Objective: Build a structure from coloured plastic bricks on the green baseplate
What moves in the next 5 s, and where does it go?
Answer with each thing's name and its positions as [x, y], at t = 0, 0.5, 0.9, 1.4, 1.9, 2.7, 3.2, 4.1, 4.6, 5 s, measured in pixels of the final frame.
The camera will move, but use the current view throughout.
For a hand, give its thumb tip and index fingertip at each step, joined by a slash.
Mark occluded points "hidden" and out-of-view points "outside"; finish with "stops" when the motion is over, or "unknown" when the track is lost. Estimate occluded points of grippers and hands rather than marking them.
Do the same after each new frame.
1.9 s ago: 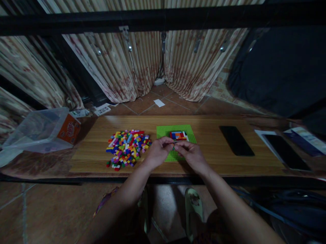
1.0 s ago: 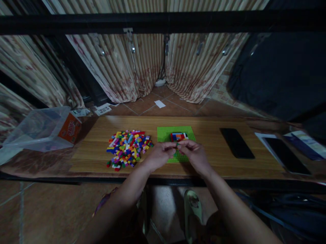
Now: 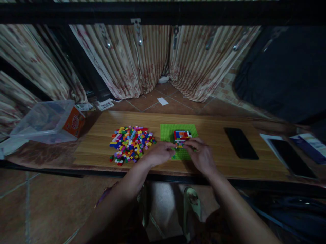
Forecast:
left hand: [175, 153]/[178, 148] [179, 156]/[184, 147] [179, 156]/[184, 147] [179, 157]/[184, 147] [176, 145]/[178, 140] [173, 145]/[177, 143] [174, 152]/[178, 148] [176, 155]/[181, 147] [176, 154]/[181, 147] [170, 148]/[174, 146]

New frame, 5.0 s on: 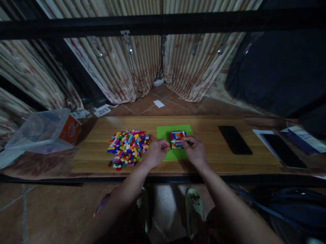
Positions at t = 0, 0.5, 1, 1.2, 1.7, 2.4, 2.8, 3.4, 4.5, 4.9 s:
left hand: [167, 149]/[171, 147] [172, 149]/[175, 142] [172, 147]/[173, 138] [171, 147]/[173, 139] [171, 146]/[172, 142] [173, 153]/[172, 142] [177, 149]/[176, 143] [169, 138]/[170, 133] [162, 136]/[161, 131] [114, 125]/[114, 123]
right hand: [182, 140]/[180, 141] [182, 140]/[180, 141] [177, 144]/[177, 143] [177, 144]/[177, 144] [178, 145]/[176, 145] [187, 133]/[183, 130] [190, 131]/[186, 129] [191, 136]/[190, 143] [186, 136]/[187, 133] [133, 170]/[134, 165]

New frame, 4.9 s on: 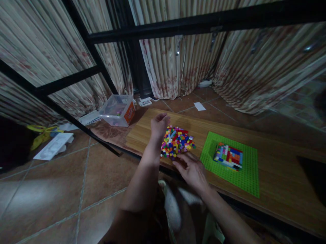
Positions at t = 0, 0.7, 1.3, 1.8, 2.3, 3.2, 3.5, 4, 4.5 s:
small yellow brick: hidden hidden [218, 142] [219, 136] [222, 138] [222, 142] [226, 144] [231, 146] [233, 146]
small blue brick: hidden [199, 147] [222, 147] [262, 150] [242, 147] [241, 148] [243, 148] hidden hidden
left hand: [168, 117]/[168, 114] [204, 142]/[199, 146] [226, 145]/[218, 150] [227, 138]/[218, 142] [229, 142]/[222, 146] [228, 146]/[222, 150] [233, 148]/[228, 151] [231, 152]/[234, 153] [235, 152]/[233, 153]
right hand: [175, 162]/[175, 158] [200, 145]/[198, 146] [222, 148]/[217, 148] [263, 149]/[259, 149] [244, 147]/[240, 147] [242, 148]/[237, 147] [246, 148]/[242, 145] [234, 150]/[230, 146] [240, 148]/[236, 148]

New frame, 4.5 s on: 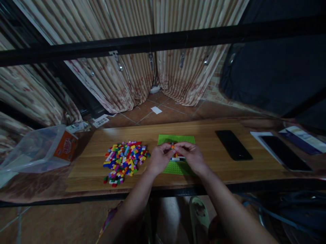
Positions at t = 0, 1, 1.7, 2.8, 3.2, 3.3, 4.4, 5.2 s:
left hand: [176, 151]/[176, 152] [167, 150]/[167, 152] [167, 151]/[168, 153] [172, 152]/[173, 156] [171, 153]/[171, 159] [171, 153]/[172, 158] [167, 151]/[168, 154] [168, 151]/[170, 152]
right hand: [175, 147]/[175, 147] [183, 146]/[184, 145] [182, 145]/[183, 143] [172, 150]/[169, 148] [171, 152]/[167, 152] [172, 151]/[169, 151] [183, 144]/[181, 145] [182, 144]/[181, 144]

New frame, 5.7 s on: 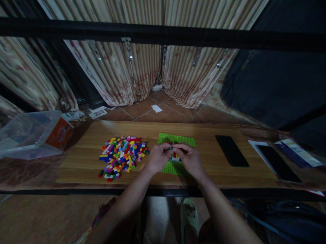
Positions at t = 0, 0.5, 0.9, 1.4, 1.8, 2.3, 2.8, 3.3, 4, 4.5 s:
left hand: [173, 151]/[175, 151] [165, 147]/[169, 147] [164, 147]/[168, 148] [165, 149]/[169, 145] [166, 149]/[169, 147] [176, 149]/[179, 147] [181, 147]/[184, 145] [180, 147]/[183, 145] [179, 146]/[182, 142] [175, 145]/[177, 136]
right hand: [174, 149]/[171, 148] [192, 145]/[192, 145] [185, 147]/[184, 147] [183, 146]/[185, 146] [183, 147]/[184, 144] [183, 146]/[184, 143] [187, 143]/[185, 145] [184, 144]/[183, 144] [184, 145]/[182, 144] [209, 138]/[206, 138]

